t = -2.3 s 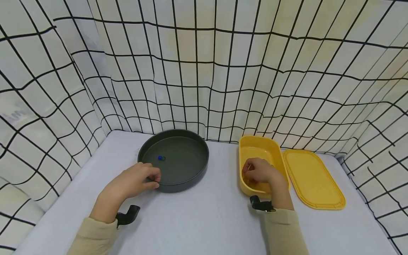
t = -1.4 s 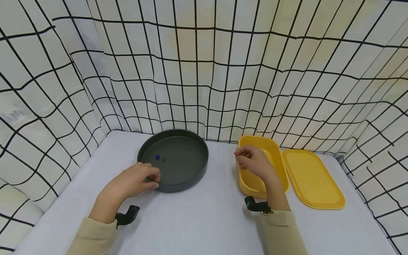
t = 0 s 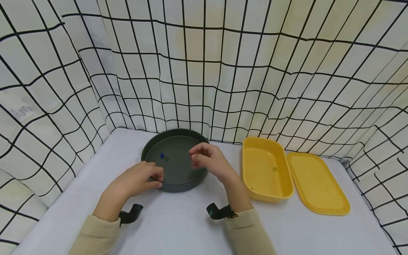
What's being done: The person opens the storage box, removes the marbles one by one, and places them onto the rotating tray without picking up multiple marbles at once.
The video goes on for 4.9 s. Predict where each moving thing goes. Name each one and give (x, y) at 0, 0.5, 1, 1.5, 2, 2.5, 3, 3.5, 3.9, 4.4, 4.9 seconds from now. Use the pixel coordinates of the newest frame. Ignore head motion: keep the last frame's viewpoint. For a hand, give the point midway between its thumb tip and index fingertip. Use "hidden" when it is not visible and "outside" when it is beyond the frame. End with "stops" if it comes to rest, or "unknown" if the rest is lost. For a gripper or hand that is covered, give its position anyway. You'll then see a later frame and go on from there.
glass marble with reddish core: (191, 156) (185, 169) (182, 172) (181, 173) (181, 176) hidden hidden hidden hidden hidden hidden
right hand: (184, 155) (177, 168) (176, 171) (174, 172) (175, 175) (173, 175) (179, 167) (232, 152) (245, 155) (248, 160) (245, 168)

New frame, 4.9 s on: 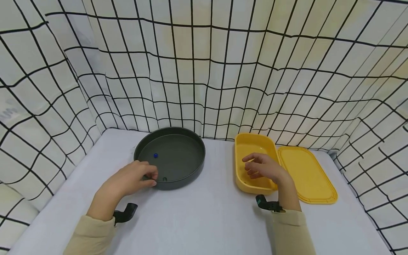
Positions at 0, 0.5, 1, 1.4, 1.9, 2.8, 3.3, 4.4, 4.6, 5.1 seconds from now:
glass marble with green core: hidden hidden hidden hidden hidden hidden hidden (219, 163) (209, 165) (183, 162)
right hand: (237, 163) (237, 167) (234, 172) (233, 176) (233, 177) (234, 167) (232, 160) (211, 160) (201, 164) (177, 163)

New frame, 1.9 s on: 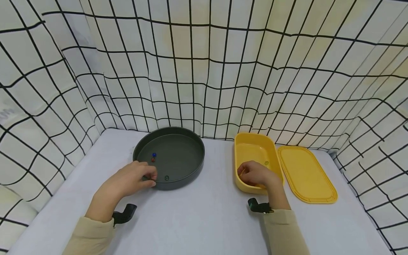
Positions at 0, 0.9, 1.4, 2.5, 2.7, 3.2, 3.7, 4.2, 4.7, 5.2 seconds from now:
glass marble with green core: hidden hidden hidden (219, 162) (208, 165) (183, 162) (172, 165) (170, 174) hidden hidden
right hand: (232, 177) (233, 167) (231, 160) (210, 160) (201, 164) (176, 164) (166, 167) (165, 176) (164, 173) (207, 157)

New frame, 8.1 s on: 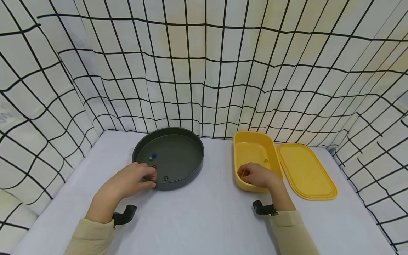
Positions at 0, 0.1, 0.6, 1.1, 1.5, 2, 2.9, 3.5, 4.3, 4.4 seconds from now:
glass marble with yellow-green core: hidden hidden hidden hidden (240, 155) (235, 154) (210, 133) (189, 152) (178, 164) (177, 165)
right hand: (234, 178) (234, 178) (232, 173) (232, 158) (233, 152) (230, 151) (202, 132) (183, 148) (171, 163) (170, 163)

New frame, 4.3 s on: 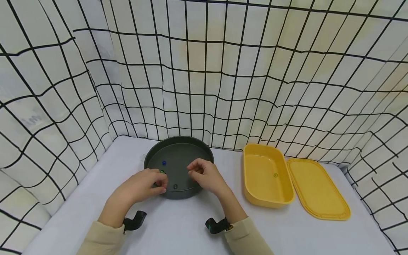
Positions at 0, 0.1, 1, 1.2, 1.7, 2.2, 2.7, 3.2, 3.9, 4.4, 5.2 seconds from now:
glass marble with yellow-green core: (189, 172) (189, 173) (184, 183) hidden hidden hidden hidden hidden (168, 160) stops
right hand: (182, 170) (181, 171) (177, 183) (176, 185) (196, 169) (231, 174) (241, 178) (242, 182) (241, 186) (243, 190) (243, 189)

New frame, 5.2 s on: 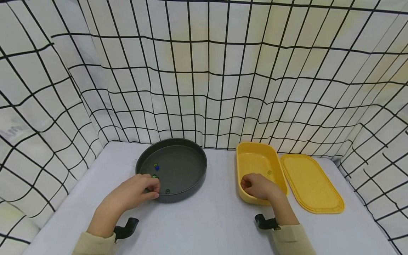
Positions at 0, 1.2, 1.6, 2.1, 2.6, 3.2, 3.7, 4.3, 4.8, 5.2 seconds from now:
glass marble with amber core: hidden (244, 170) (240, 170) (238, 171) (237, 171) (221, 166) (204, 152) (188, 165) (179, 172) (179, 176)
right hand: (236, 189) (236, 171) (232, 169) (230, 170) (229, 171) (214, 163) (197, 152) (182, 163) (173, 170) (172, 175)

